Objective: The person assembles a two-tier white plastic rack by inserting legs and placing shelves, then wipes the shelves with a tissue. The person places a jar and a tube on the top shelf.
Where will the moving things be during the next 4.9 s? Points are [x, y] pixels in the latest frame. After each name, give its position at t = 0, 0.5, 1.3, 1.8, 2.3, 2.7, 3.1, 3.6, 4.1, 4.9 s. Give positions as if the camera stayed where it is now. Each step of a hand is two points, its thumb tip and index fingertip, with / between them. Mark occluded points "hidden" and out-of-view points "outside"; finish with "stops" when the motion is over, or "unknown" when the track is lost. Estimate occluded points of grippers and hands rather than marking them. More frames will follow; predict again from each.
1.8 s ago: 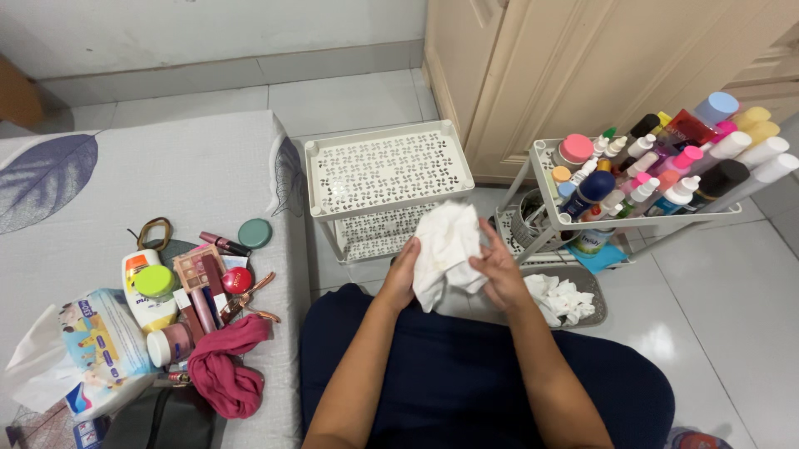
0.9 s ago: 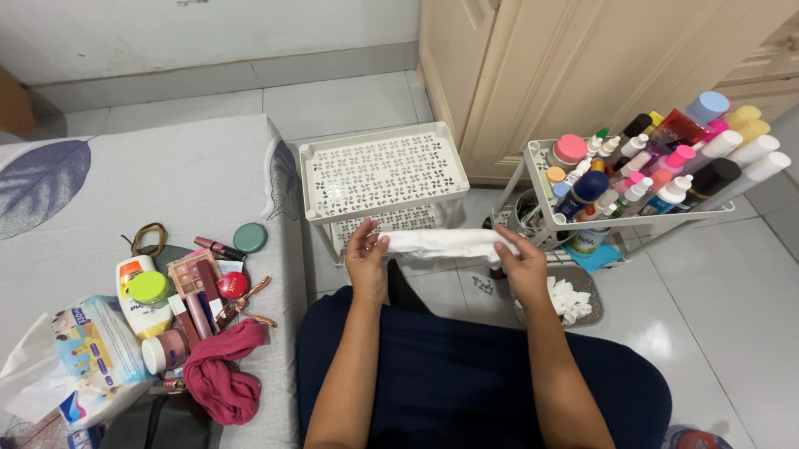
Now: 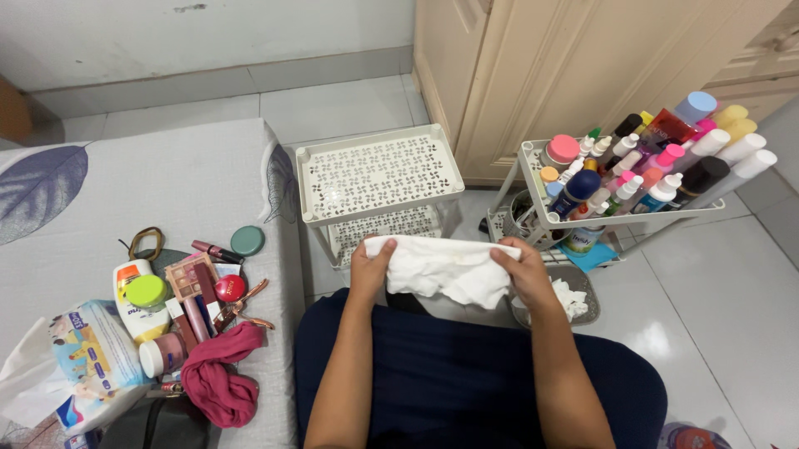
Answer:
white wiping tissue: [443, 268] [430, 275] [340, 321] [296, 328] [274, 324] [255, 357] [258, 337] [309, 315] [428, 325] [370, 266]
pink jar with white lid: [161, 355] [161, 355] [161, 355] [161, 355] [161, 355] [161, 355] [170, 356] [184, 357] [403, 400] [343, 244]
left hand: [393, 242]/[390, 243] [439, 273]/[433, 262] [304, 311]/[307, 311] [253, 335]/[256, 333] [213, 342]/[197, 336] [180, 342]/[129, 345] [182, 329]/[132, 331] [208, 354]/[137, 352] [421, 422]/[359, 367] [313, 240]/[345, 228]
right hand: [491, 252]/[491, 251] [448, 265]/[446, 265] [351, 312]/[335, 288] [304, 314]/[292, 305] [279, 315]/[275, 304] [261, 335]/[253, 331] [266, 324]/[259, 312] [319, 311]/[311, 290] [423, 309]/[406, 313] [370, 272]/[362, 251]

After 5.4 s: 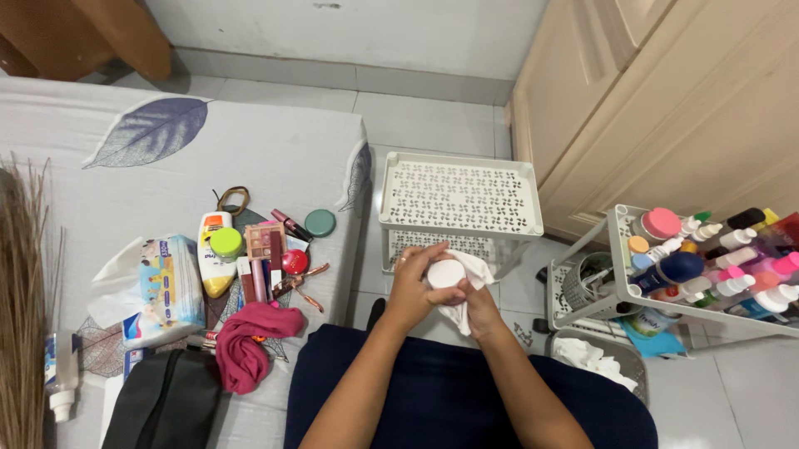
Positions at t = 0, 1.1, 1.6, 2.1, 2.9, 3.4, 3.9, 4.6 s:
white wiping tissue: [469, 284] [450, 293] [455, 284] [448, 286] [416, 308] [483, 278] [448, 289] [478, 282]
pink jar with white lid: [447, 277] hidden hidden hidden [417, 259] [452, 293] [440, 302] [468, 279]
left hand: [463, 294]/[443, 245] [454, 283]/[436, 249] [457, 293]/[430, 244] [463, 309]/[457, 273] [394, 253]/[418, 255] [427, 264]/[454, 274] [430, 269]/[447, 272] [430, 268]/[451, 251]
right hand: [468, 275]/[447, 260] [448, 299]/[436, 277] [446, 284]/[442, 258] [445, 292]/[435, 263] [412, 316]/[405, 292] [469, 277]/[460, 258] [445, 288]/[433, 268] [450, 285]/[469, 255]

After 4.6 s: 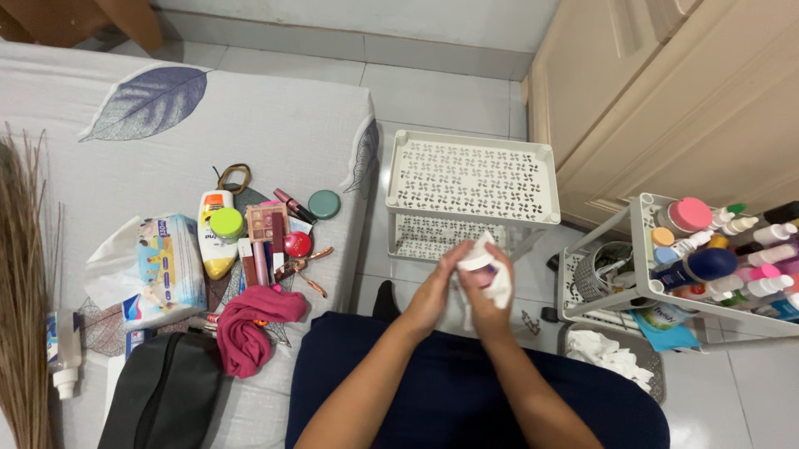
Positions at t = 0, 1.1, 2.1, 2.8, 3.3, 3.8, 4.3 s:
white wiping tissue: [491, 274] [433, 298] [503, 264] [493, 283] [499, 244] [520, 285] [534, 299]
pink jar with white lid: [481, 271] [440, 256] [461, 270] [463, 290] [431, 258] [409, 235] [434, 199]
two-tier white plastic rack: [471, 192] [471, 192] [471, 192] [471, 192] [471, 192] [496, 235] [495, 244]
left hand: [442, 257]/[465, 240] [414, 245]/[445, 251] [437, 251]/[462, 244] [448, 259]/[477, 277] [415, 237]/[435, 244] [426, 239]/[407, 214] [454, 218]/[429, 183]
right hand: [461, 276]/[483, 245] [425, 307]/[421, 281] [495, 267]/[492, 247] [484, 263]/[467, 263] [496, 236]/[499, 220] [504, 265]/[508, 261] [510, 279]/[511, 275]

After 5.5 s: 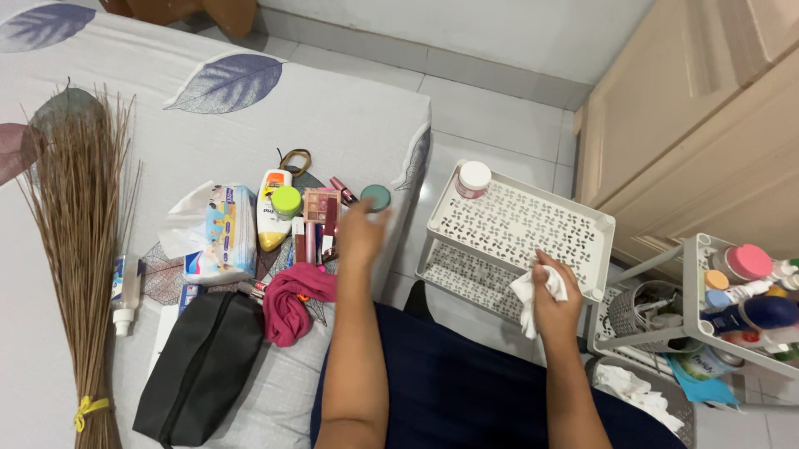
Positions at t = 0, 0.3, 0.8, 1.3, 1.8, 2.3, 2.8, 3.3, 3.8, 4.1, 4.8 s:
white wiping tissue: [534, 296] [533, 293] [574, 298] [550, 302] [528, 299] [533, 302] [551, 294] [530, 306] [520, 312] [545, 311] [528, 286]
dark red lip tube with white cap: hidden hidden [343, 178] [523, 278] [525, 250] [533, 240] [504, 231] [528, 251] [556, 273] [563, 278] [503, 265]
left hand: [389, 213]/[372, 201] [339, 221]/[323, 213] [349, 189]/[347, 181] [503, 271]/[523, 271] [503, 268]/[534, 263] [506, 280]/[532, 266] [489, 254]/[494, 235] [514, 273]/[517, 263] [524, 289]/[528, 267] [539, 296]/[540, 274] [508, 273]/[507, 263]
right hand: [534, 266]/[535, 255] [535, 268]/[534, 260] [595, 269]/[581, 258] [545, 299]/[543, 260] [494, 305]/[500, 264] [505, 304]/[505, 266] [598, 289]/[578, 271] [568, 285]/[537, 260] [548, 282]/[535, 257] [585, 283]/[566, 259] [521, 282]/[524, 262]

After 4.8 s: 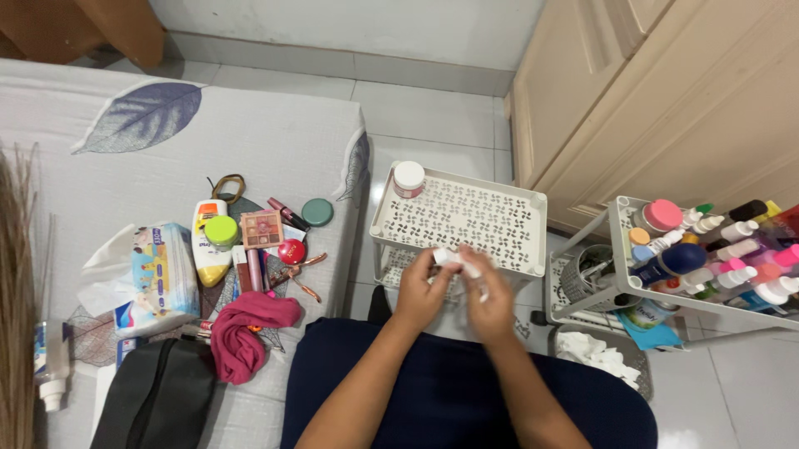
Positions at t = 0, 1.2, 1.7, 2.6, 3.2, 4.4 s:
white wiping tissue: [474, 274] [477, 269] [429, 294] [463, 277] [478, 276] [568, 255]
dark red lip tube with white cap: [448, 258] [446, 305] [419, 263] [450, 256] [470, 255] [541, 239]
left hand: [454, 265]/[452, 255] [455, 264]/[469, 273] [405, 236]/[431, 250] [441, 252]/[458, 235] [461, 266]/[468, 247] [544, 227]/[537, 219]
right hand: [467, 271]/[467, 252] [473, 275]/[488, 248] [427, 296]/[426, 270] [459, 278]/[462, 253] [471, 272]/[471, 257] [582, 241]/[576, 247]

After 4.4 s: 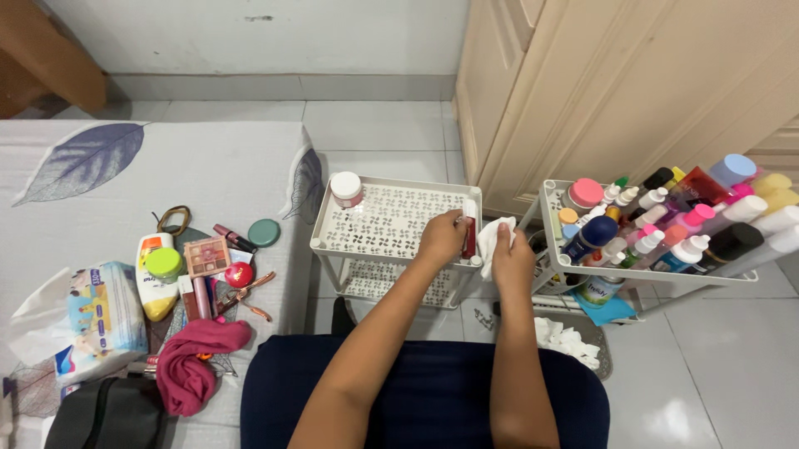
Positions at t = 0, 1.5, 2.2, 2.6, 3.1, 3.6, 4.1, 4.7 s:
white wiping tissue: [494, 241] [408, 266] [400, 262] [397, 267] [414, 259] [421, 255] [446, 280] [374, 272]
brownish-red lip tube with white cap: [188, 298] [188, 298] [184, 282] [168, 274] [266, 237] [399, 276] [412, 291] hidden
left hand: [470, 218]/[465, 211] [262, 246]/[252, 236] [190, 287]/[183, 297] [180, 282]/[165, 288] [274, 244]/[266, 240] [400, 285]/[396, 273] [425, 298]/[418, 288] [368, 271]/[383, 270]
right hand: [503, 226]/[502, 233] [410, 268]/[407, 244] [400, 263]/[397, 244] [397, 269]/[394, 250] [416, 260]/[417, 244] [435, 251]/[425, 241] [475, 231]/[455, 265] [378, 281]/[384, 247]

